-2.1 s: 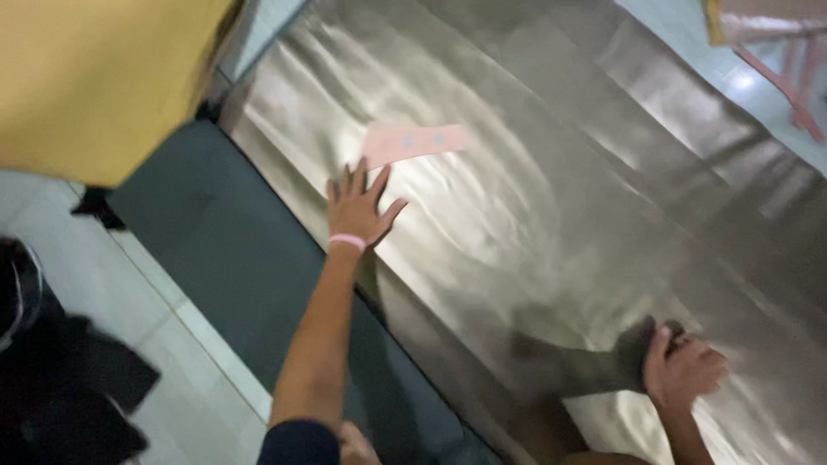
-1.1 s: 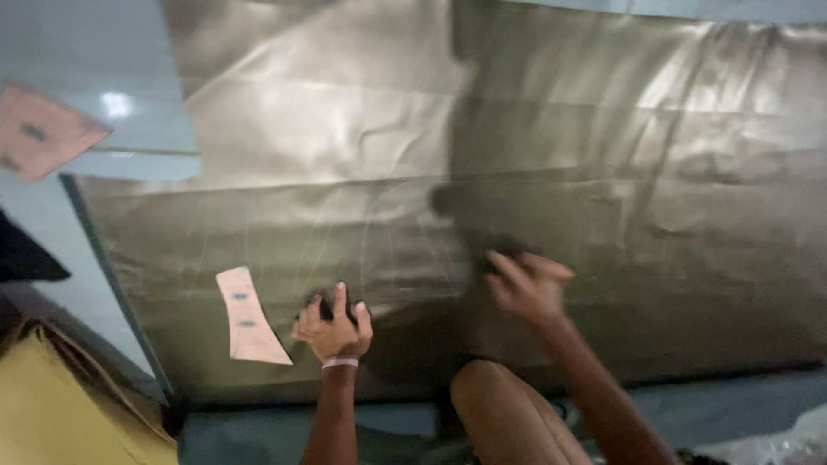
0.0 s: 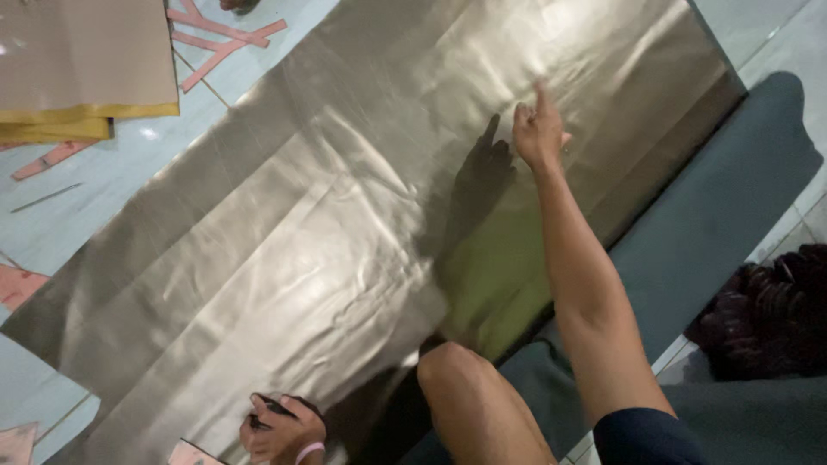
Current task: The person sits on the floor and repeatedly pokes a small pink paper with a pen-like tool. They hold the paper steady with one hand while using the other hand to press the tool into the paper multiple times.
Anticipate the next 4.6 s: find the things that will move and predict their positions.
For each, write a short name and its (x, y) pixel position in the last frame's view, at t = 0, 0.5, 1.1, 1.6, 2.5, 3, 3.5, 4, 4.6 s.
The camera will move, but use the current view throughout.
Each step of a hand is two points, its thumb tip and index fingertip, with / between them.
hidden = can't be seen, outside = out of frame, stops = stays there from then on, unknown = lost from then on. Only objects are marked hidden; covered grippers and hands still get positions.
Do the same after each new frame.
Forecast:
large metallic leather sheet with teal backing: (420, 226) (450, 266) (445, 283) (427, 281) (427, 281) (427, 281) (427, 281) (427, 281) (382, 297)
left hand: (283, 404)/(255, 404) (290, 419)/(254, 419) (393, 415)/(331, 419) (450, 442)/(378, 423) (431, 444)/(378, 431) (447, 462)/(382, 433) unknown
right hand: (516, 111)/(540, 82) (514, 321)/(532, 293) (494, 318)/(512, 281) (422, 344)/(409, 322) (513, 195)/(528, 157) (522, 315)/(519, 280) outside/(273, 457) (311, 365)/(321, 332) (298, 337)/(304, 303)

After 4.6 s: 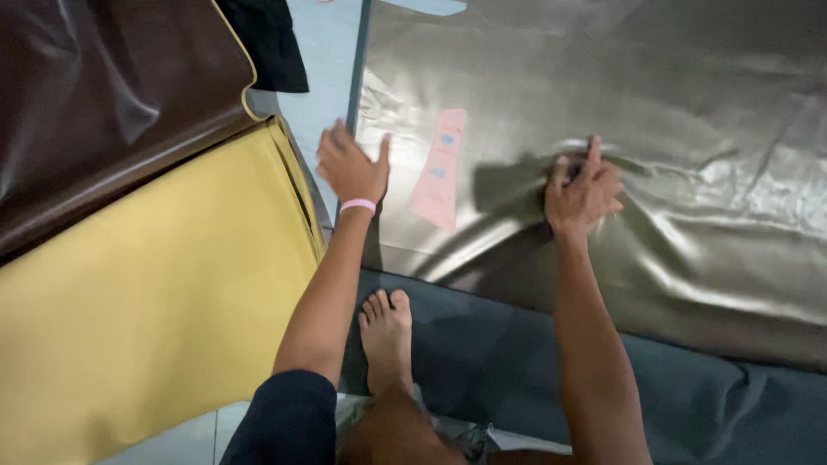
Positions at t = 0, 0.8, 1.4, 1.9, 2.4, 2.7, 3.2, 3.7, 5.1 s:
pink paper template: (439, 173) (439, 173) (439, 173) (439, 173) (439, 173) (439, 173) (419, 151) (409, 159) (404, 150)
large metallic leather sheet with teal backing: (614, 200) (575, 216) (612, 194) (601, 167) (600, 154) (586, 145) (545, 193) stops
left hand: (390, 142)/(348, 113) (348, 324)/(355, 279) (416, 208)/(391, 178) (433, 152)/(413, 110) (461, 194)/(460, 166) (470, 217)/(477, 182) (439, 209)/(434, 172) (398, 194)/(404, 139) (396, 197)/(403, 137)
right hand: (558, 161)/(594, 138) (501, 363)/(487, 316) (497, 263)/(505, 241) (495, 184)/(521, 146) (584, 94)/(621, 74) (584, 88)/(618, 70) (488, 184)/(505, 150) (435, 209)/(440, 177) (435, 215)/(436, 174)

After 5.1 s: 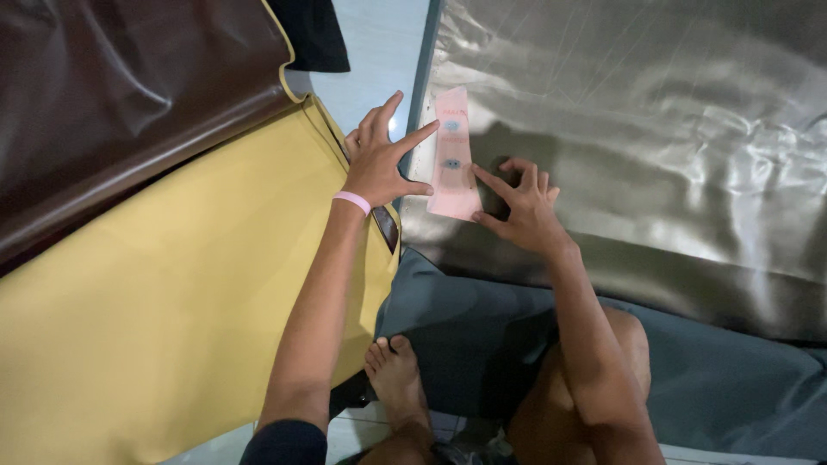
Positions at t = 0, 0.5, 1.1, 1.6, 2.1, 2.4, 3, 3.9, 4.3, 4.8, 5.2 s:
pink paper template: (454, 159) (451, 157) (448, 156) (436, 151) (442, 152) (425, 161) (440, 157) (456, 153) (455, 153) (451, 157) (448, 157)
thin pen-like tool: hidden hidden hidden hidden hidden hidden (465, 83) (494, 215) (465, 158) (464, 127) (456, 120)
left hand: (428, 202)/(438, 130) (428, 203)/(437, 131) (428, 202)/(436, 127) (442, 189)/(448, 148) (448, 204)/(458, 170) (423, 202)/(450, 154) (446, 177)/(458, 162) (433, 200)/(460, 165) (436, 199)/(439, 124) (436, 202)/(436, 118) (431, 201)/(435, 134)
right hand: (474, 221)/(475, 173) (473, 221)/(474, 173) (471, 221)/(473, 172) (511, 145)/(520, 123) (433, 212)/(424, 208) (427, 115)/(415, 112) (471, 77)/(462, 80) (509, 225)/(490, 216) (485, 165)/(474, 162) (483, 131)/(471, 133) (469, 111)/(458, 117)

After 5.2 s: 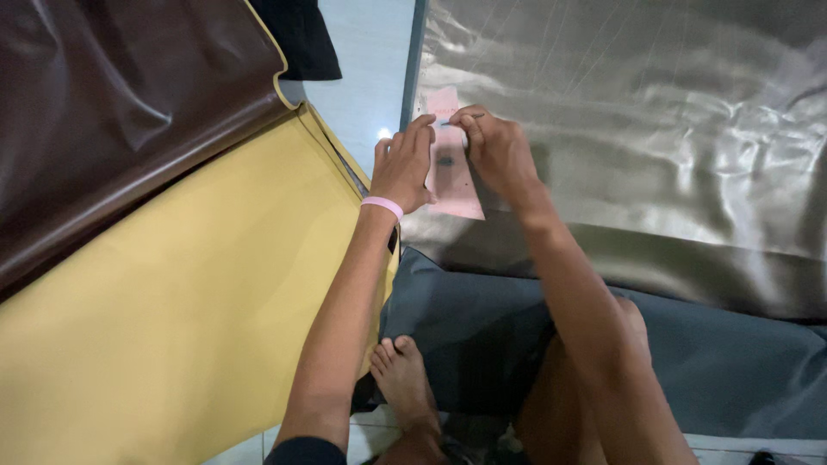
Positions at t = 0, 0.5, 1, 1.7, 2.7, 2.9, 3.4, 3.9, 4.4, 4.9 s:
pink paper template: (450, 159) (403, 101) (465, 151) (442, 120) (442, 123) (454, 128) (461, 129) (454, 130) (457, 134) (462, 130)
thin pen-like tool: (455, 123) (596, 188) hidden hidden hidden hidden hidden (504, 90) (484, 197) (490, 180)
left hand: (430, 202)/(434, 137) (415, 126)/(387, 129) (455, 199)/(437, 139) (440, 181)/(422, 110) (456, 173)/(471, 149) (476, 179)/(484, 162) (476, 170)/(480, 135) (467, 158)/(465, 131) (453, 173)/(465, 130) (462, 196)/(457, 122)
right hand: (468, 114)/(457, 120) (604, 178)/(593, 179) (481, 213)/(491, 158) (456, 185)/(467, 133) (441, 188)/(426, 178) (446, 191)/(435, 186) (445, 100)/(451, 92) (508, 92)/(499, 89) (503, 210)/(484, 194) (513, 194)/(496, 182)

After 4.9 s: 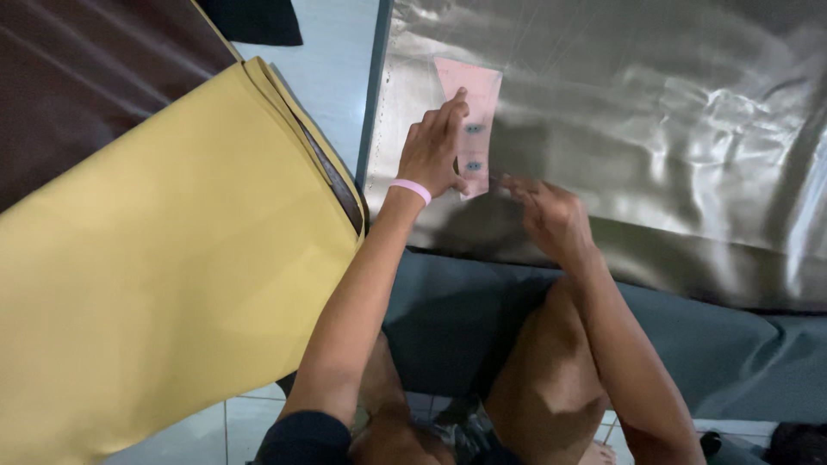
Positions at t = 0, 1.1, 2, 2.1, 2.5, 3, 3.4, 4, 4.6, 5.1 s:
pink paper template: (472, 124) (454, 112) (464, 134) (471, 141) (502, 162) (574, 172) (565, 181) stops
thin pen-like tool: (501, 182) (518, 127) (480, 145) (523, 146) outside hidden hidden hidden hidden hidden
left hand: (466, 195)/(466, 113) (469, 173)/(462, 157) (472, 188)/(490, 163) (477, 186)/(491, 167) (496, 141)/(494, 138) (489, 176)/(483, 152) (420, 236)/(425, 209) (532, 212)/(536, 165) (530, 214)/(537, 163) (530, 227)/(536, 160)
right hand: (526, 199)/(508, 185) (553, 133)/(541, 132) (509, 144)/(497, 141) (561, 159)/(544, 151) outside (603, 245)/(637, 204) (568, 231)/(588, 179) (567, 243)/(583, 205) (562, 242)/(578, 205) (561, 240)/(578, 201)

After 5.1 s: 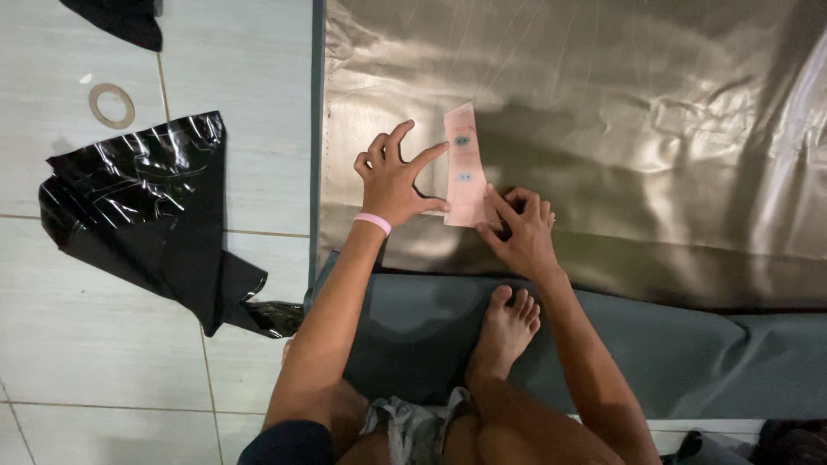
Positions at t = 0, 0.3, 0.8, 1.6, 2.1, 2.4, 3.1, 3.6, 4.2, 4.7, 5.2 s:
pink paper template: (467, 172) (466, 172) (449, 167) (458, 166) (475, 167) (473, 163) (471, 163) (474, 168) (468, 166) stops
thin pen-like tool: hidden hidden hidden hidden (508, 93) (499, 94) (480, 98) (466, 100) (461, 173) (458, 223) (478, 172)
left hand: (447, 217)/(445, 153) (446, 223)/(447, 150) (474, 198)/(466, 172) (475, 208)/(483, 174) (456, 195)/(475, 173) (448, 211)/(470, 179) (443, 206)/(467, 175) (446, 186)/(471, 157) (439, 198)/(466, 158) (438, 204)/(465, 157) (440, 208)/(454, 137)
right hand: (479, 229)/(490, 191) (479, 227)/(489, 191) (513, 164)/(507, 153) (465, 116)/(448, 109) (512, 94)/(503, 86) (484, 184)/(491, 125) (512, 127)/(520, 100) (481, 103)/(463, 100) (501, 147)/(485, 130) (488, 242)/(467, 230) (506, 188)/(490, 177)

